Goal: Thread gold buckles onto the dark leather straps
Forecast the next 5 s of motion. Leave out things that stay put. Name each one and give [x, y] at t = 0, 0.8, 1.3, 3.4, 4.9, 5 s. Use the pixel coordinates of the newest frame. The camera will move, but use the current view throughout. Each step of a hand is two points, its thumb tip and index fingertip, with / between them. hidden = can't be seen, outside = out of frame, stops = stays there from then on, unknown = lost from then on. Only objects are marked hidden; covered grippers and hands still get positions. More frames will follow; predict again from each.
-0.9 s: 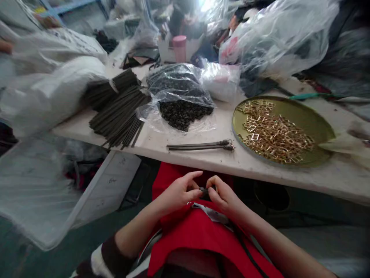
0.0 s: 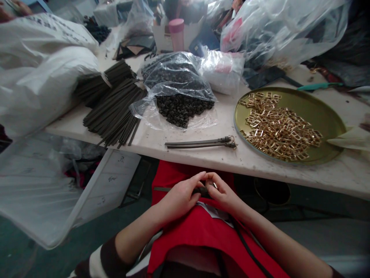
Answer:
dark leather strap with gold buckle: [199, 191] [202, 194] [202, 191] [194, 140] [192, 135] [192, 135]
left hand: [198, 194]/[206, 174] [201, 199]/[205, 199] [203, 197]/[204, 195] [124, 115]/[122, 116] [200, 163]/[202, 160] [200, 163]/[202, 159]
right hand: [206, 184]/[202, 181] [207, 193]/[205, 193] [209, 191]/[203, 185] [216, 143]/[219, 132] [201, 152]/[206, 161] [201, 151]/[207, 160]

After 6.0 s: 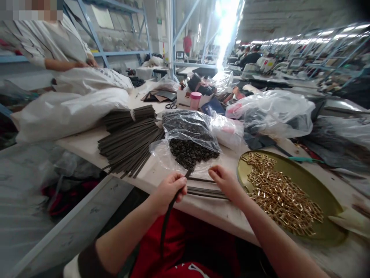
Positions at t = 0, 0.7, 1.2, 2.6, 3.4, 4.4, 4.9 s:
dark leather strap: [171, 207] [187, 212] [201, 232] [214, 223] [215, 197] [216, 208] [211, 207]
small dark leather loop: hidden [210, 163] [222, 200] [216, 220] hidden hidden hidden
left hand: [188, 179]/[184, 182] [198, 199]/[202, 193] [214, 217]/[214, 215] [215, 228]/[214, 234] [217, 201]/[212, 209] [227, 219]/[222, 223] [222, 215]/[218, 222]
right hand: [210, 171]/[209, 173] [211, 164]/[212, 166] [227, 202]/[224, 198] [218, 218]/[217, 217] [253, 181]/[250, 178] [232, 233]/[219, 224] [225, 220]/[223, 223]

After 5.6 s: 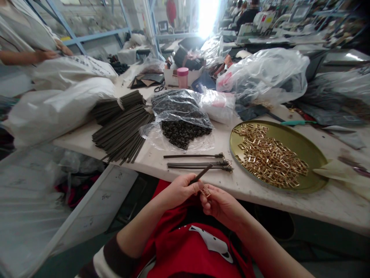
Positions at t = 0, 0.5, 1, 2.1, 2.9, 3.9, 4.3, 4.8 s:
dark leather strap: [195, 178] [196, 180] [197, 179] [206, 181] [199, 181] [199, 181] [199, 176] [203, 187]
gold buckle: [206, 193] [205, 186] [206, 188] hidden [208, 186] [208, 179] [215, 180] [205, 188]
left hand: [205, 184]/[202, 189] [206, 184]/[200, 192] [204, 181]/[200, 189] [205, 185]/[204, 187] [208, 184]/[206, 189] [205, 183]/[204, 187] [199, 181]/[199, 188] [201, 193]/[204, 193]

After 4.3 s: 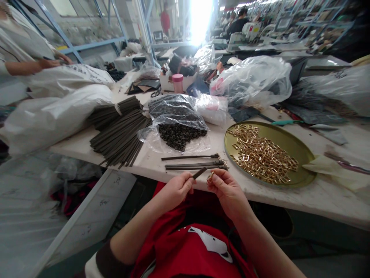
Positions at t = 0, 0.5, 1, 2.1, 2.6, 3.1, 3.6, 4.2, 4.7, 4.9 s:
dark leather strap: [195, 175] [200, 186] [198, 183] [201, 185] [201, 183] [197, 187] [198, 188] [197, 189] [197, 187] [195, 190]
gold buckle: [210, 178] [201, 186] [201, 185] [202, 187] [199, 186] [200, 189] [198, 189] [198, 188] stops
left hand: [195, 180]/[196, 186] [198, 191]/[201, 191] [199, 187]/[196, 191] [203, 188]/[198, 193] [201, 186]/[197, 191] [198, 194]/[201, 193] [198, 190]/[194, 195] [197, 190]/[196, 194] [198, 191]/[197, 194] [200, 192]/[200, 193]
right hand: [213, 176]/[212, 172] [203, 184]/[203, 180] [203, 181]/[203, 186] [206, 184]/[207, 185] [204, 181]/[205, 183] [201, 183]/[205, 184] [209, 189]/[199, 188] [198, 191]/[201, 190] [200, 189]/[203, 185] [201, 188]/[204, 186]

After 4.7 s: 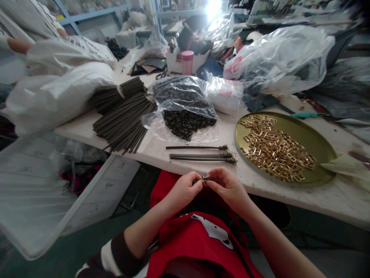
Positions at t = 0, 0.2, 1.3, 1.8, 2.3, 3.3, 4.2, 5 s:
dark leather strap: [203, 179] [201, 183] [200, 177] [201, 178] [205, 173] [195, 150] [198, 162] [197, 162]
small dark leather loop: hidden hidden hidden hidden hidden [209, 134] [202, 163] [201, 163]
left hand: [204, 183]/[203, 187] [207, 185]/[207, 186] [206, 178]/[202, 181] [205, 181]/[206, 163] [207, 175]/[213, 174] [198, 149]/[200, 153] [199, 162]/[202, 164] [198, 164]/[202, 163]
right hand: [207, 182]/[210, 178] [208, 181]/[211, 179] [209, 178]/[207, 175] [209, 178]/[208, 173] [205, 168]/[208, 165] [209, 133]/[208, 135] [203, 166]/[205, 168] [203, 163]/[203, 164]

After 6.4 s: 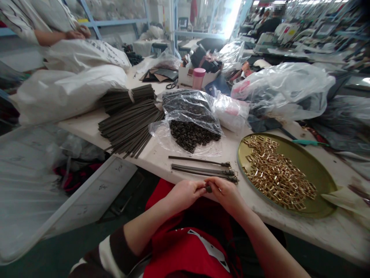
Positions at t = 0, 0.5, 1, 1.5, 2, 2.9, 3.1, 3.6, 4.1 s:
dark leather strap: [206, 188] [205, 183] [203, 185] [205, 187] [200, 191] [204, 197] [203, 195] [205, 194] [205, 205]
gold buckle: hidden hidden [203, 184] [205, 185] [206, 189] [220, 193] [220, 193] [220, 192] [219, 201]
left hand: [206, 188]/[208, 191] [208, 187]/[211, 191] [202, 189]/[205, 172] [204, 188]/[205, 169] [205, 191]/[199, 171] [211, 199]/[209, 176] [208, 199]/[207, 178] [206, 198]/[209, 185] [208, 213]/[215, 197]
right hand: [210, 183]/[203, 183] [211, 182]/[208, 182] [205, 188]/[204, 187] [207, 182]/[204, 182] [209, 191]/[207, 188] [213, 195]/[212, 196] [211, 191]/[213, 194] [213, 189]/[213, 192] [212, 200]/[211, 204]

